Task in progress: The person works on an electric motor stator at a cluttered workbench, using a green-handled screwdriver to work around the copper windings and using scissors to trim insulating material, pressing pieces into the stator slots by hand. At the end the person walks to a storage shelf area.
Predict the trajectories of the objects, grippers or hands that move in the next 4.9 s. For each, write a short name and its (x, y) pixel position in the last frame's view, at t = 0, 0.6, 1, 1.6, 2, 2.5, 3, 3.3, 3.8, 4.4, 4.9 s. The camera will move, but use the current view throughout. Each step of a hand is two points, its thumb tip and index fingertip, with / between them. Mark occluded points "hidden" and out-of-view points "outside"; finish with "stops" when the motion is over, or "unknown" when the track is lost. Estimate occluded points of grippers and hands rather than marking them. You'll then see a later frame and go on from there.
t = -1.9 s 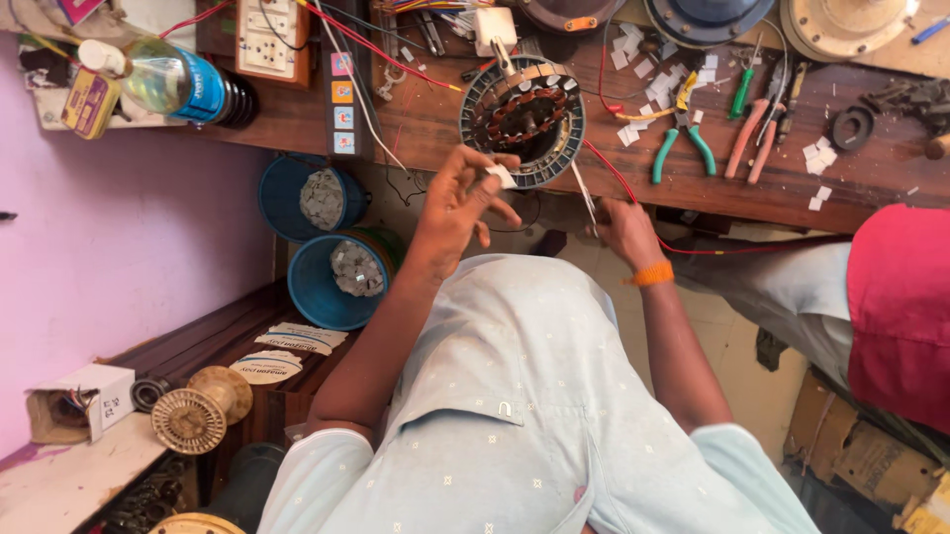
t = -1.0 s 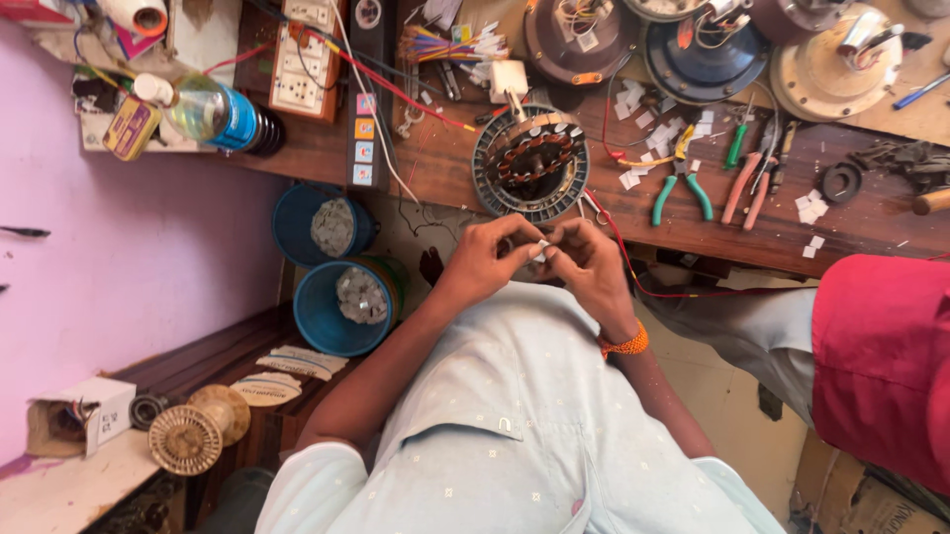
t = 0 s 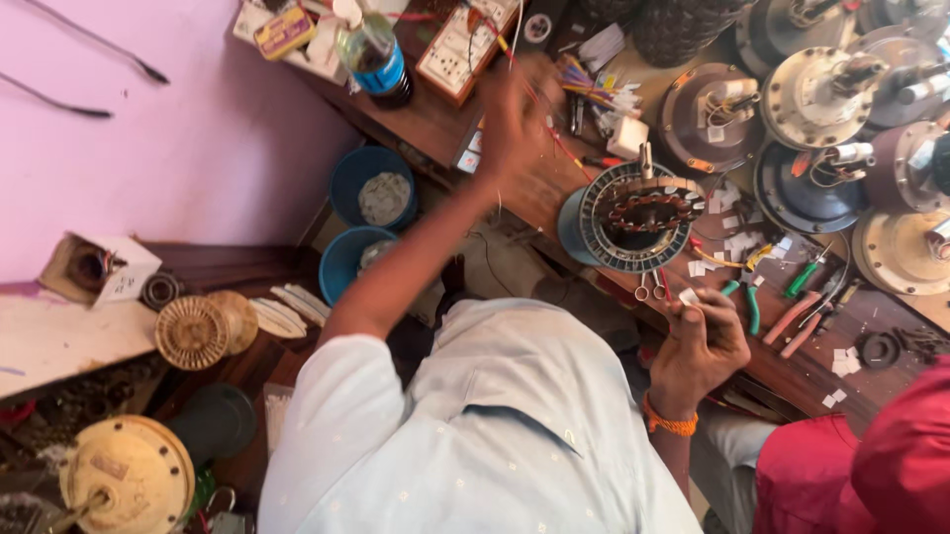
small white insulation paper piece: (689, 297) (736, 353) (642, 224) (652, 203) (651, 199) (653, 194) (680, 231) (709, 247) (702, 247) (688, 229) (667, 194)
left hand: (554, 86)/(547, 69) outside (594, 204)/(609, 168) (621, 216)/(645, 175) (622, 210)/(653, 176) (628, 207)/(662, 174) (661, 198)/(655, 175) (653, 197)/(650, 160) (646, 205)/(651, 159) (646, 209)/(632, 176) (636, 195)/(644, 182)
right hand: (693, 303)/(694, 306) (739, 362)/(740, 362) (644, 233)/(650, 234) (656, 205)/(657, 212) (661, 201)/(661, 202) (651, 199)/(658, 204) (688, 233)/(680, 227) (724, 249)/(708, 244) (712, 248)/(700, 246) (697, 232)/(684, 229) (674, 204)/(673, 196)

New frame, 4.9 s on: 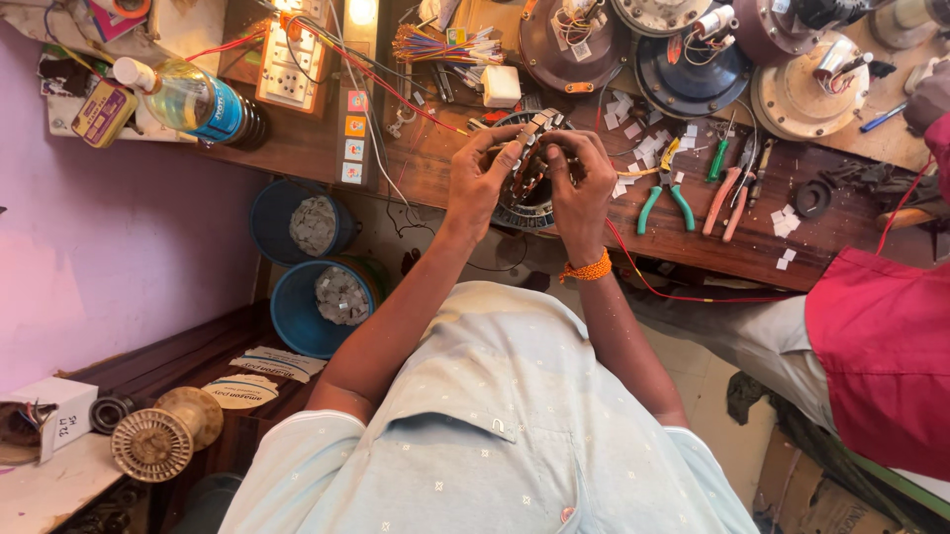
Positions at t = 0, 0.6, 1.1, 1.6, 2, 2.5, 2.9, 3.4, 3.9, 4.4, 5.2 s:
metal scissors: (576, 219) (576, 219) (576, 219) (576, 219) (576, 219) (576, 219) (576, 219) (576, 219) (576, 219) (578, 225) (590, 254)
small white insulation paper piece: (540, 136) (530, 137) (521, 137) (516, 149) (511, 159) (505, 173) (457, 225) (437, 244) (420, 200) (425, 221) (481, 232)
copper-wound motor stator with shaft: (530, 154) (529, 151) (514, 163) (515, 165) (513, 164) (532, 159) stops
left hand: (517, 146)/(522, 129) (510, 146)/(518, 130) (507, 150)/(485, 93) (507, 154)/(456, 83) (504, 152)/(456, 88) (495, 193)/(492, 147) (443, 221)/(450, 223) (414, 216)/(433, 233) (420, 204)/(418, 197) (422, 225)/(427, 222) (480, 229)/(482, 219)
right hand: (550, 144)/(547, 136) (536, 142)/(540, 130) (524, 145)/(533, 132) (528, 150)/(533, 137) (529, 143)/(532, 128) (516, 176)/(521, 162) (565, 271)/(567, 257) (646, 323)/(638, 325) (574, 256)/(583, 250) (573, 245)/(583, 231) (590, 292)/(592, 273)

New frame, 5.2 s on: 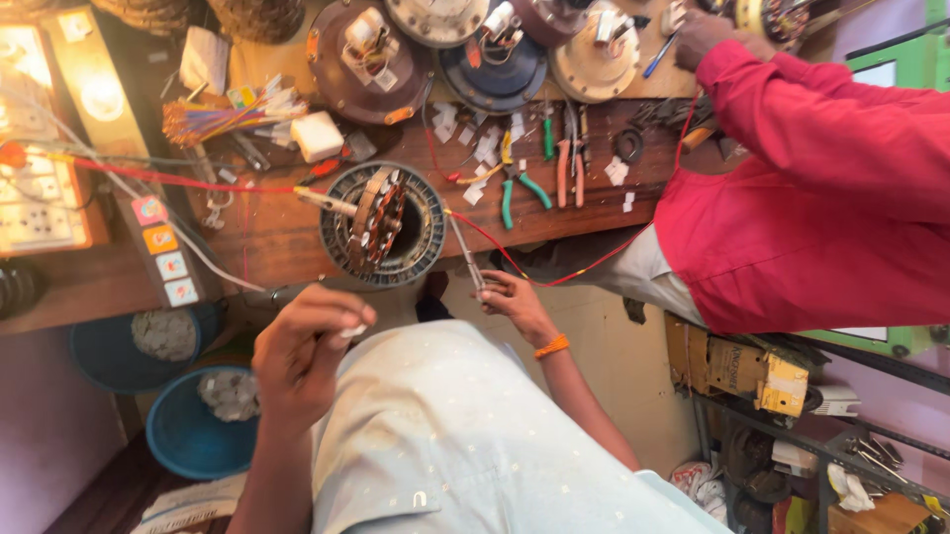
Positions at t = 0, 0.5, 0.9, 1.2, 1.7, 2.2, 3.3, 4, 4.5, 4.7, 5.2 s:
metal scissors: (471, 264) (494, 315) (476, 338) (472, 337) (482, 332) (483, 322) (484, 319) (474, 310) (454, 292) (436, 263) (436, 262)
small white insulation paper piece: (353, 329) (422, 300) (452, 277) (448, 279) (455, 278) (459, 273) (460, 280) (444, 285) (429, 309) (433, 326) (433, 312)
left hand: (352, 325)/(349, 316) (409, 302)/(406, 271) (442, 276)/(445, 264) (440, 277)/(445, 271) (449, 274)/(453, 265) (449, 273)/(452, 266) (450, 280)/(455, 271) (438, 281)/(441, 276) (426, 312)/(426, 306) (423, 328)/(429, 322) (425, 315)/(426, 317)
right hand: (485, 294)/(480, 273) (491, 327)/(490, 311) (484, 377)/(455, 329) (483, 377)/(453, 332) (495, 383)/(461, 335) (495, 375)/(460, 328) (496, 380)/(470, 336) (476, 362)/(471, 345) (462, 321)/(468, 305) (445, 299)/(451, 288) (461, 307)/(450, 291)

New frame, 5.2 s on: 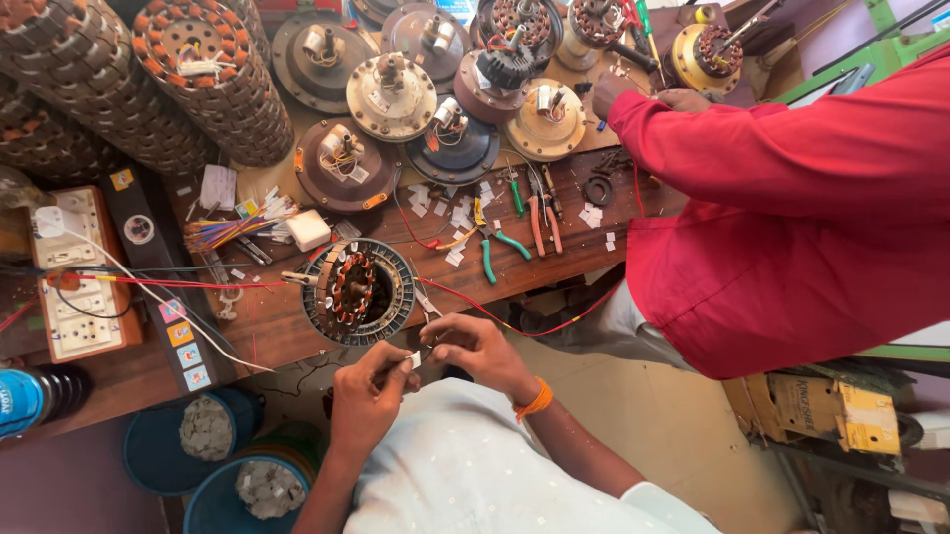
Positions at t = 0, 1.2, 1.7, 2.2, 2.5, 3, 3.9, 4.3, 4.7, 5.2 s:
small white insulation paper piece: (414, 359) hidden (395, 323) (341, 268) (341, 270) (348, 265) (343, 269) (336, 264) (386, 265) (401, 258)
copper-wound motor stator with shaft: (346, 286) (346, 286) (346, 286) (343, 277) (342, 277) (345, 273) (344, 277) (343, 273) stops
left hand: (406, 362)/(407, 364) (396, 368)/(383, 379) (357, 339)/(367, 324) (349, 291)/(327, 258) (347, 290)/(326, 258) (351, 287)/(328, 254) (350, 286)/(327, 255) (354, 287)/(324, 253) (350, 261)/(325, 259) (340, 256)/(320, 260)
right hand: (440, 351)/(429, 337) (403, 387)/(398, 376) (398, 322)/(405, 321) (341, 263)/(347, 263) (346, 270)/(350, 269) (351, 268)/(355, 269) (345, 266)/(348, 262) (347, 262)/(350, 262) (396, 267)/(385, 264) (409, 251)/(397, 249)

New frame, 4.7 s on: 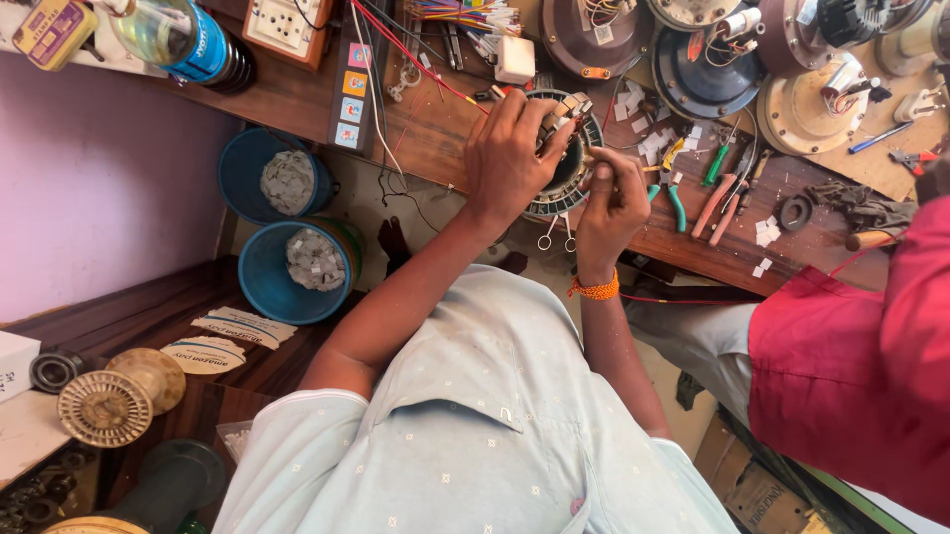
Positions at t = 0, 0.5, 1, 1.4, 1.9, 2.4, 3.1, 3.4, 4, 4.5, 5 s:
small white insulation paper piece: (594, 153) (614, 155) (593, 138) (558, 100) hidden hidden hidden hidden (606, 169) (585, 163) (597, 157)
copper-wound motor stator with shaft: (558, 131) (556, 126) (551, 135) (546, 145) (541, 137) (541, 142) (542, 146) (554, 136) stops
left hand: (569, 125)/(550, 108) (566, 115)/(545, 105) (541, 99)/(544, 94) (535, 106)/(559, 91) (537, 109)/(558, 98) (539, 110)/(565, 94) (548, 108)/(566, 94) (562, 92)/(568, 81) (554, 140)/(551, 92) (548, 129)/(537, 118) (554, 142)/(546, 114)
right hand: (603, 161)/(593, 150) (629, 155)/(617, 144) (600, 143)/(591, 136) (559, 115)/(569, 89) (566, 114)/(560, 92) (568, 115)/(571, 87) (569, 118)/(573, 93) (612, 136)/(624, 106) (622, 172)/(599, 169) (597, 163)/(581, 163) (607, 160)/(590, 158)

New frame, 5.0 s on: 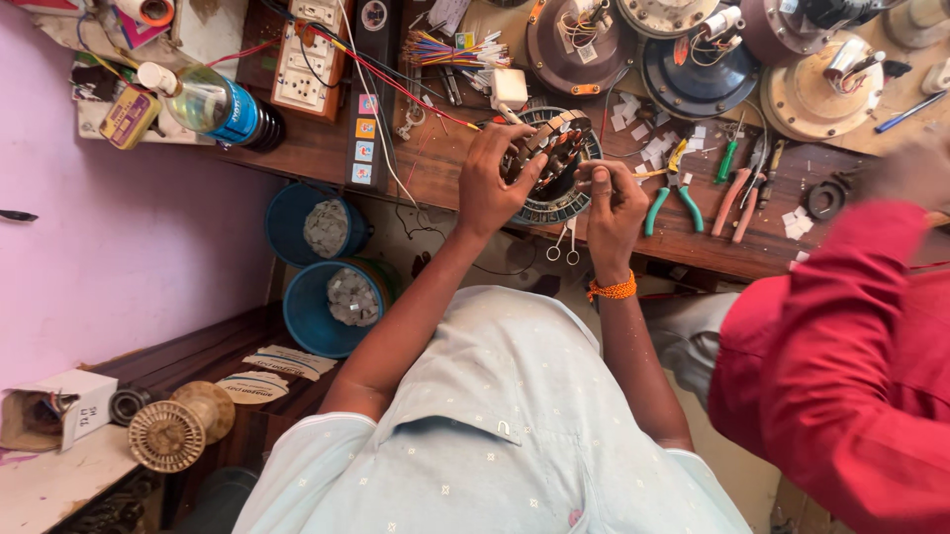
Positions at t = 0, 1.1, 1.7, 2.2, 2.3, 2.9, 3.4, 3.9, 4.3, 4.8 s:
small white insulation paper piece: (588, 165) hidden hidden hidden hidden (513, 138) hidden hidden hidden hidden
copper-wound motor stator with shaft: (546, 151) (568, 150) (561, 155) (533, 174) (536, 169) (532, 157) stops
left hand: (542, 155)/(531, 129) (554, 172)/(546, 146) (553, 178)/(520, 111) (548, 194)/(530, 148) (540, 192)/(524, 149) (528, 167)/(517, 144) (547, 169)/(529, 149) (422, 172)/(430, 156) (430, 233)/(433, 240) (451, 264)/(449, 259)
right hand: (597, 166)/(582, 166) (577, 189)/(584, 165) (565, 204)/(572, 156) (549, 212)/(572, 162) (546, 209)/(577, 158) (555, 211)/(542, 153) (570, 212)/(545, 156) (643, 214)/(626, 182) (621, 270)/(608, 259) (623, 238)/(621, 230)

